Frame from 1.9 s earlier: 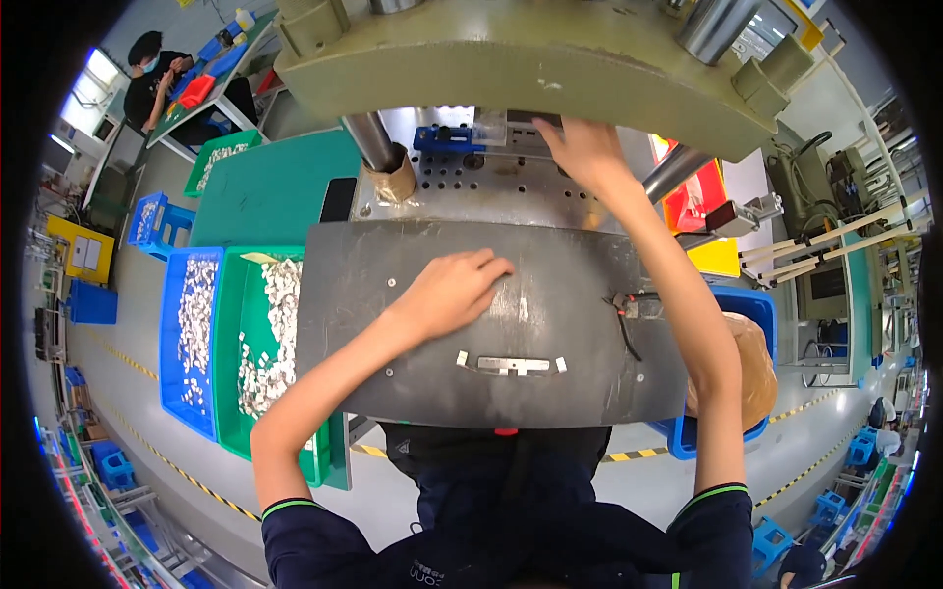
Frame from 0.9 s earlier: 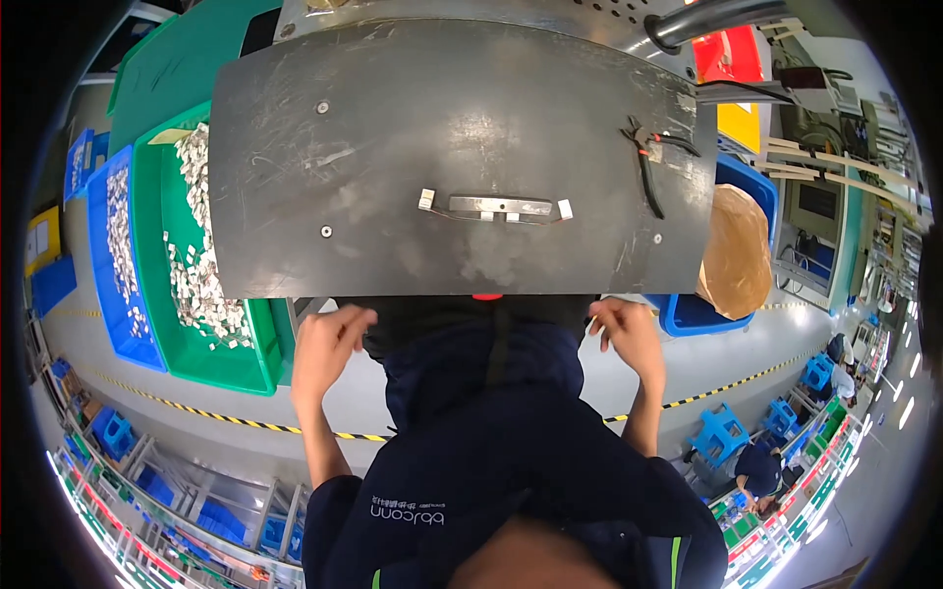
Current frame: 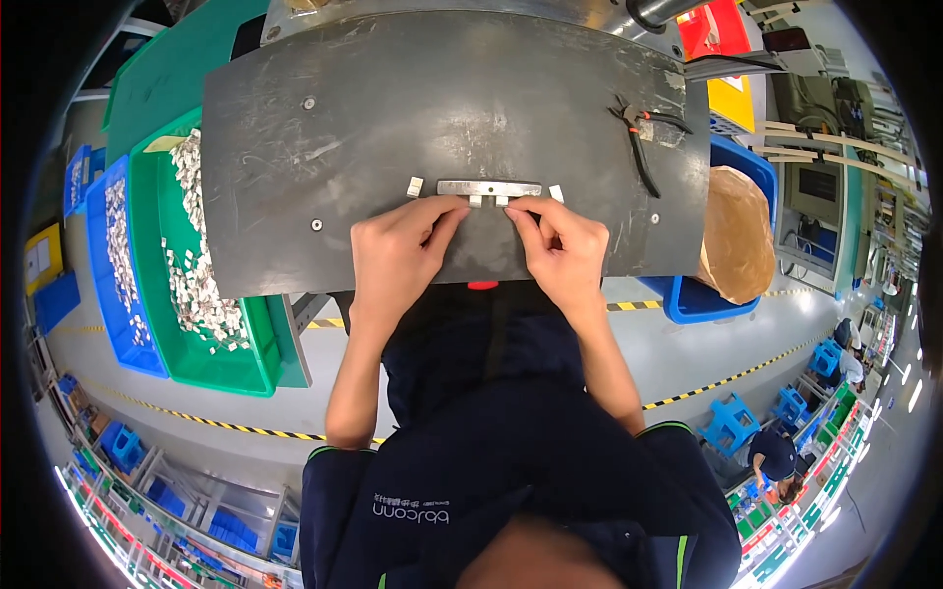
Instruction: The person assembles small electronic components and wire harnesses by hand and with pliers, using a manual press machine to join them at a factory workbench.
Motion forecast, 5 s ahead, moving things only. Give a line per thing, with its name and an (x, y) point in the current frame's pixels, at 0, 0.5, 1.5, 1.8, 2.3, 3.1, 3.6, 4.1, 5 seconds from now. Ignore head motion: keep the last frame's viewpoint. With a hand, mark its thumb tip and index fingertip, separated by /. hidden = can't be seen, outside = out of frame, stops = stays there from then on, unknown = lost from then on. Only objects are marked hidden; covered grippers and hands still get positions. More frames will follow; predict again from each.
short wire harness with white connectors: (460, 203) (487, 234) hidden hidden hidden hidden hidden hidden hidden
short wire harness with white connectors: (511, 203) (513, 223) hidden hidden hidden hidden hidden hidden hidden
short wire harness with white connectors: hidden hidden hidden hidden (153, 281) hidden hidden hidden (557, 219)
short wire harness with white connectors: hidden hidden hidden hidden hidden hidden hidden (153, 243) (516, 168)
left hand: (456, 211)/(454, 203) (475, 262)/(470, 246) (224, 261)/(213, 254) (197, 265)/(194, 263) (127, 292)/(126, 284) (227, 245)/(228, 253) (172, 253)/(177, 247) (158, 249)/(162, 240) (503, 205)/(506, 174)
right hand: (513, 212)/(517, 206) (492, 246)/(493, 244) (460, 236)/(456, 232) (460, 235)/(454, 232) (463, 236)/(457, 233) (465, 234)/(461, 230) (466, 233)/(461, 228) (462, 231)/(458, 228) (579, 211)/(572, 193)

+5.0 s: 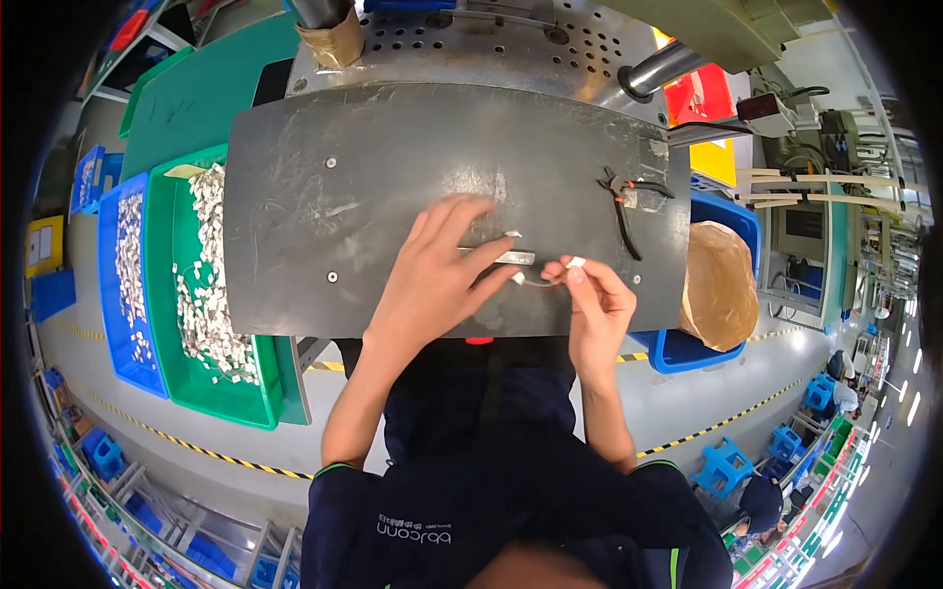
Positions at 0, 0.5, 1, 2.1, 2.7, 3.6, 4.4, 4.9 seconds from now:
flat metal jig strip: (504, 256) (500, 247) (496, 252) (504, 249) (498, 245) (497, 252) (484, 134) (493, 133)
short wire harness with white connectors: (547, 283) (506, 311) (494, 302) (498, 296) (498, 296) (489, 294) (469, 173) (479, 144)
short wire harness with white connectors: (511, 236) (511, 191) (511, 191) (526, 267) (519, 258) (522, 280) (503, 141) (506, 143)
left hand: (499, 269)/(502, 242) (466, 272)/(468, 257) (470, 276)/(464, 264) (473, 272)/(465, 261) (468, 272)/(461, 263) (487, 266)/(483, 250) (488, 148)/(476, 129) (475, 156)/(464, 144)
right hand: (567, 275)/(560, 259) (509, 282)/(507, 270) (500, 265)/(519, 258) (528, 266)/(534, 257) (525, 255)/(534, 245) (536, 232)/(529, 209) (500, 149)/(495, 122) (507, 155)/(513, 142)

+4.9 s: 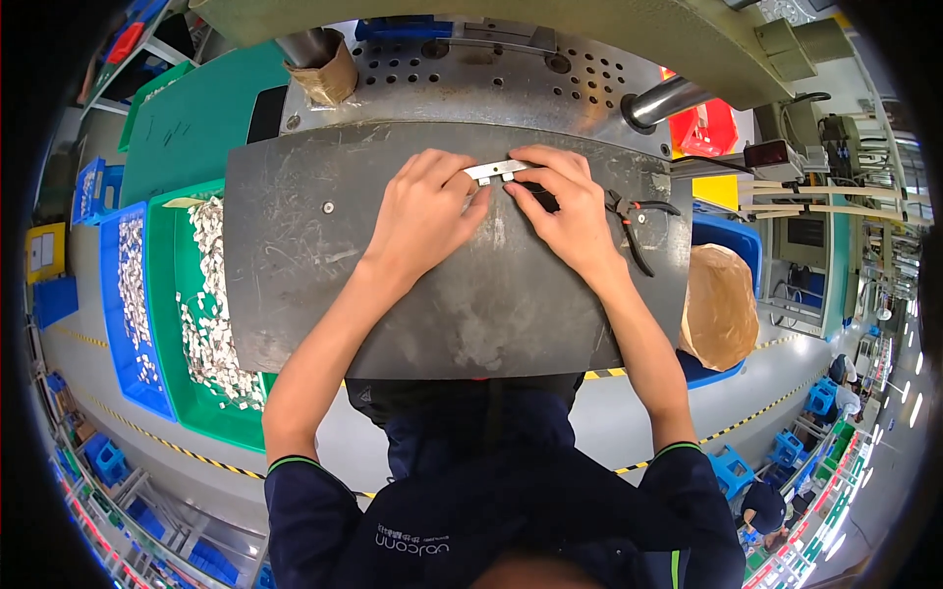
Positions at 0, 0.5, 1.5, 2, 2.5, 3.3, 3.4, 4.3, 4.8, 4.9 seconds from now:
flat metal jig strip: (497, 169) (493, 168) (493, 168) (492, 151) stops
flat metal jig strip: hidden hidden hidden hidden hidden (495, 203) (495, 203) (490, 189) (486, 265) (486, 265)
short wire harness with white connectors: (482, 184) (480, 181) (478, 179) (463, 164) (445, 164) (445, 164) (445, 164) (445, 164) (445, 164) (473, 161)
short wire harness with white connectors: (510, 180) (509, 181) (520, 185) (524, 159) (524, 159) (524, 159) (524, 159) (524, 159) (524, 159) (504, 159)
short wire harness with white connectors: hidden hidden hidden hidden hidden (466, 217) (466, 217) (465, 201) (441, 278) (441, 278)
short wire harness with white connectors: hidden hidden hidden hidden hidden (528, 219) (528, 219) (523, 199) (529, 279) (529, 279)
steel upper mold block: hidden hidden hidden hidden (519, 21) (598, 155) (615, 147) (630, 170) stops
left hand: (478, 192)/(467, 181) (473, 187)/(472, 176) (474, 186)/(476, 164) (475, 173)/(478, 149) (443, 191)/(445, 159) (466, 250)/(459, 194) (469, 241)/(460, 185) (440, 207)/(454, 182) (448, 195)/(459, 177) (446, 158)/(454, 140)
right hand: (510, 191)/(517, 178) (510, 184)/(513, 176) (513, 188)/(509, 154) (518, 30)/outside (517, 41)/(558, 17) (569, 190)/(604, 144) (590, 170)/(623, 137) (539, 198)/(536, 176) (536, 187)/(531, 163) (525, 155)/(518, 132)

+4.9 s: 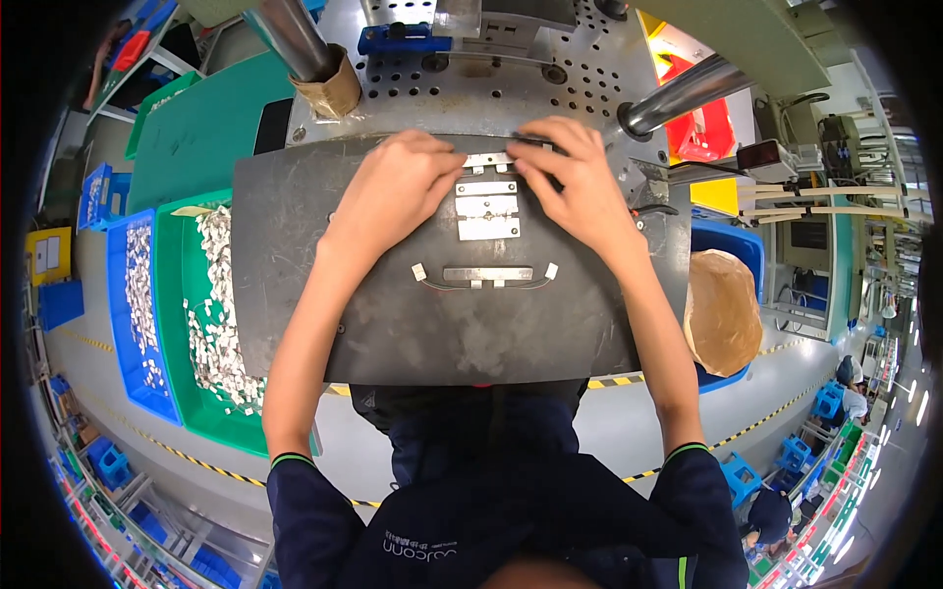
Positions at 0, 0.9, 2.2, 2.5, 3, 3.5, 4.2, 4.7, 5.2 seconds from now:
flat metal jig strip: (489, 159) (488, 203) (489, 201) (484, 196) (489, 204) stops
short wire harness with white connectors: (474, 171) (474, 212) (477, 214) (469, 214) (457, 214) (445, 214) stops
short wire harness with white connectors: (505, 169) (502, 214) (504, 210) (513, 211) (529, 211) stops
steel upper mold block: (637, 177) (637, 177) (637, 177) (637, 177) (637, 177) (620, 198) (618, 206) stops
black and orange cutting pliers: (645, 216) (645, 216) (645, 216) (645, 216) (647, 238) (666, 247) (655, 236) (639, 226) (749, 285)
left hand: (450, 169)/(457, 151) (460, 226)/(469, 199) (467, 218)/(474, 194) (472, 211)/(471, 195) (496, 206)/(501, 169) (583, 209)/(601, 167) (583, 221)/(601, 174) (585, 223)/(601, 176) (584, 225)/(594, 179)
right hand: (527, 165)/(519, 142) (515, 224)/(504, 202) (514, 214)/(502, 193) (489, 208)/(494, 198) (605, 251)/(638, 197) (642, 266)/(656, 274) (639, 251)/(650, 254) (624, 247)/(638, 246) (735, 295)/(711, 296)

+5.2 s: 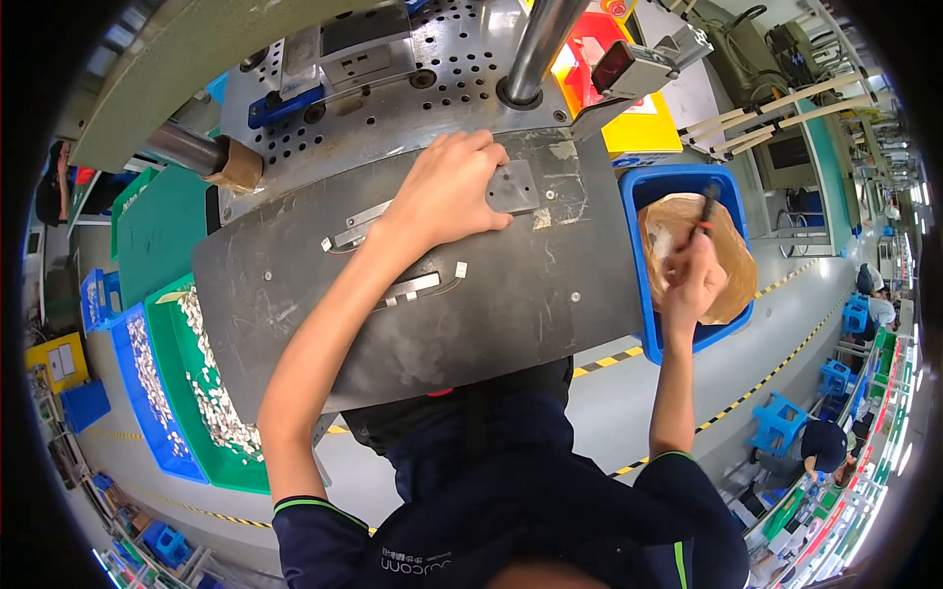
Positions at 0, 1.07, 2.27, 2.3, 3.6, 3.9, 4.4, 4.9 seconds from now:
steel lower mold plate: (365, 219) (365, 219) (365, 219) (365, 219) (393, 232) (355, 77) (369, 67) hidden
steel upper mold block: (510, 187) (467, 277) (429, 362) (423, 358) (393, 212) (343, 63) (358, 54) hidden
black and orange cutting pliers: (701, 221) (521, 304) (522, 237) stops
left hand: (498, 214)/(495, 166) (490, 299)/(471, 245) (429, 390)/(406, 342) (425, 382)/(399, 333) (392, 240)/(382, 181) (367, 46)/(358, 14) (375, 203)/(381, 182) (381, 219)/(392, 207)
right hand: (693, 237)/(667, 245) (517, 324)/(531, 334) (466, 383)/(430, 359) (462, 376)/(428, 352) (429, 239)/(407, 181) (392, 44)/(397, 10) (390, 49)/(402, 18) (388, 13)/(394, 2)

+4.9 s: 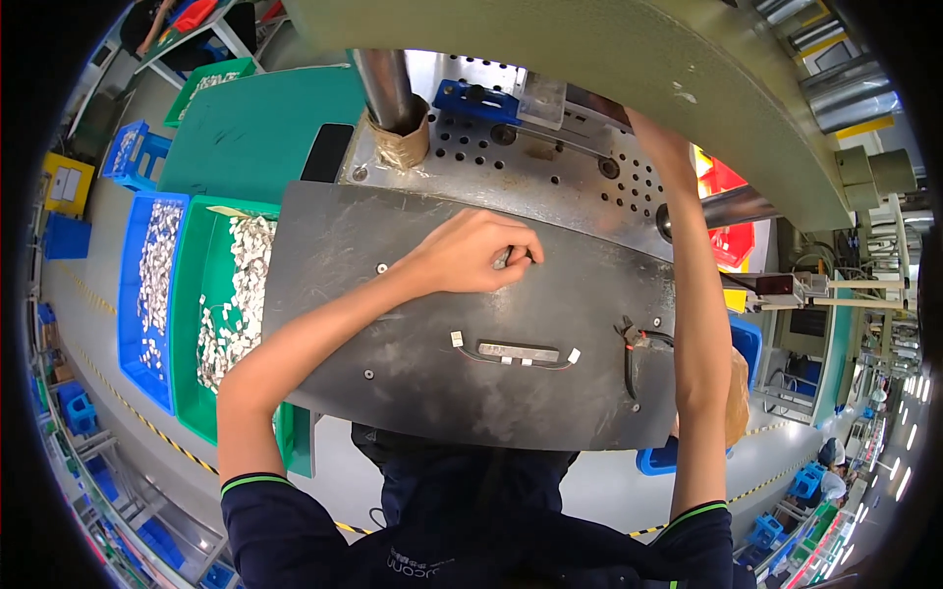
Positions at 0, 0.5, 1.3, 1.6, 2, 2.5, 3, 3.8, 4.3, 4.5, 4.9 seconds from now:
short wire harness with white connectors: (476, 358) (476, 358) (476, 358) (476, 358) (476, 353) (485, 394) (495, 413) (484, 453) (506, 405) (517, 390) (514, 385)
short wire harness with white connectors: (554, 367) (554, 367) (554, 367) (554, 367) (554, 367) (554, 367) (554, 367) (554, 367) (554, 367) (568, 358) (565, 349)
left hand: (518, 268)/(532, 262) (510, 298)/(516, 292) (373, 417)/(374, 416) (434, 405)/(438, 395) (437, 341)/(445, 319) (451, 396)/(451, 383) (458, 414)/(458, 400) (474, 429)/(485, 414) (493, 354)/(498, 342) (503, 354)/(504, 345) (505, 357)/(498, 352)
right hand: (612, 80)/(617, 72) (601, 150)/(610, 130) (587, 444)/(583, 452) (501, 562)/(499, 553) outside outside outside (514, 491)/(517, 463) (520, 386)/(520, 370) (534, 370)/(538, 357) (534, 357)/(549, 353)

